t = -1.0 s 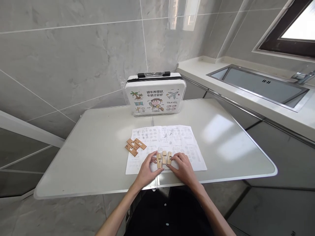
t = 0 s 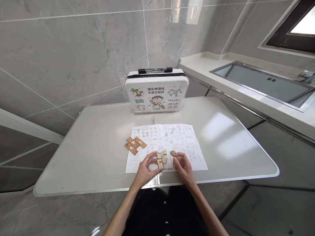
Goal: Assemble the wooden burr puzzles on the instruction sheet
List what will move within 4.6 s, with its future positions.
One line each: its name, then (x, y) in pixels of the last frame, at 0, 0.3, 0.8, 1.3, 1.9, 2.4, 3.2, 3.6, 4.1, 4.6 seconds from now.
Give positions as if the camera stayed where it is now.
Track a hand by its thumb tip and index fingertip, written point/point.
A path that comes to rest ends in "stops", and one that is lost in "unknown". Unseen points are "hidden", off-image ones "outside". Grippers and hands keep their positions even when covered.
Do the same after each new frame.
short pale notched wooden block: (159, 161) (160, 161) (160, 161) (161, 162) (161, 163) (159, 161) (157, 158) (161, 164) (163, 167) (161, 165)
short pale notched wooden block: (174, 154) (171, 158) (169, 158) (162, 161) (161, 162) (159, 158) (156, 155) (159, 160) (161, 163) (159, 164)
short pale notched wooden block: (165, 157) (165, 157) (165, 157) (165, 157) (165, 157) (165, 157) (166, 161) (166, 165) (165, 167) (162, 164)
left hand: (163, 169)/(157, 152) (163, 169)/(159, 153) (164, 170)/(159, 153) (164, 170)/(159, 154) (164, 172)/(159, 154) (161, 170)/(156, 152) (160, 165)/(153, 150) (165, 172)/(159, 154) (168, 177)/(163, 157) (164, 176)/(158, 155)
right hand: (175, 158)/(174, 157) (175, 159)/(173, 158) (172, 161)/(168, 158) (167, 165)/(162, 161) (167, 165)/(163, 160) (167, 163)/(167, 159) (169, 164)/(165, 158) (168, 166)/(165, 163) (167, 168)/(162, 165) (166, 163)/(167, 173)

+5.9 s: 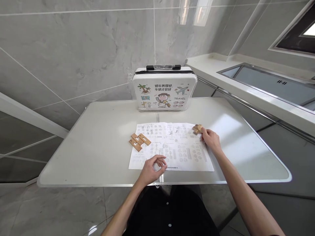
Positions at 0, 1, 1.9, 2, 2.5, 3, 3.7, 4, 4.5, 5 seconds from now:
flat brown slotted wooden slat: (135, 145) (135, 145) (138, 143) (138, 143) (139, 144) (158, 152) (165, 157) (159, 155) (158, 153) (164, 155)
flat brown slotted wooden slat: (137, 139) (137, 139) (142, 140) (142, 140) (143, 141) (164, 150) (173, 157) stops
flat brown slotted wooden slat: (145, 139) (145, 139) (145, 138) (145, 138) (145, 139) (166, 149) (176, 157) (176, 157) (177, 156) (176, 151)
left hand: (167, 166)/(167, 159) (168, 165)/(168, 160) (149, 144)/(140, 131) (148, 144)/(141, 132) (148, 144)/(142, 133) (167, 158)/(164, 139) (173, 169)/(169, 145) (163, 163)/(164, 145) (159, 156)/(155, 158) (163, 159)/(161, 167)
right hand: (203, 129)/(202, 137) (196, 151)/(195, 158) (194, 150)/(193, 158) (194, 150)/(193, 158) (194, 151)/(194, 159) (194, 150)/(193, 158) (193, 151)/(193, 158) (184, 158)/(185, 158) (176, 159)/(180, 159) (178, 157)/(179, 163)

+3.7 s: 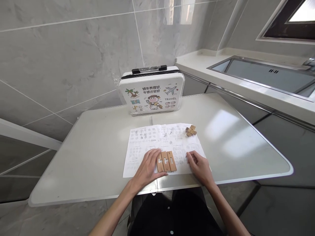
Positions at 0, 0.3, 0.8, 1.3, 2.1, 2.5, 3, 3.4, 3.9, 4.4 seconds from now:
flat brown slotted wooden slat: (159, 163) (153, 161) (153, 159) (158, 161) (162, 163) (162, 162) (162, 163) (159, 162) (152, 160) (145, 162)
flat brown slotted wooden slat: (171, 161) (171, 161) (172, 161) (169, 156) (163, 161) (159, 164) (159, 166) (157, 165) (152, 164) (147, 164)
left hand: (168, 175)/(163, 150) (158, 169)/(156, 150) (154, 162)/(150, 165) (156, 166)/(154, 175) (159, 166)/(157, 176) (159, 168)/(161, 175) (159, 169)/(163, 174) (157, 168)/(160, 174) (155, 168)/(158, 174) (151, 167)/(155, 169)
right hand: (187, 154)/(188, 161) (178, 162)/(180, 162) (172, 164)/(176, 164) (172, 162)/(173, 169) (173, 173)/(161, 159) (168, 175)/(157, 162) (166, 176)/(159, 167) (166, 176)/(160, 168) (164, 165)/(167, 168) (170, 158)/(172, 172)

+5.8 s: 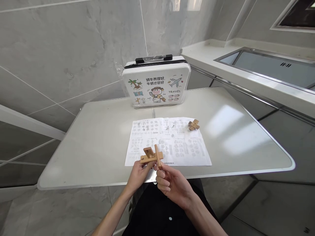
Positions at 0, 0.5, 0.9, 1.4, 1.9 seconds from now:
flat brown slotted wooden slat: (150, 155) (152, 155) (156, 157) (156, 157) (159, 154)
flat brown slotted wooden slat: (158, 157) (158, 158) (158, 164) stops
flat brown slotted wooden slat: (151, 157) (154, 159) (157, 159) (158, 160) (160, 157)
left hand: (155, 159)/(158, 166) (158, 162)/(161, 167) (161, 166)/(165, 165) (161, 168)/(165, 166) (163, 165)/(167, 168)
right hand: (160, 163)/(159, 169) (160, 164)/(159, 170) (161, 167)/(158, 171) (161, 169)/(171, 179) (162, 167)/(161, 169)

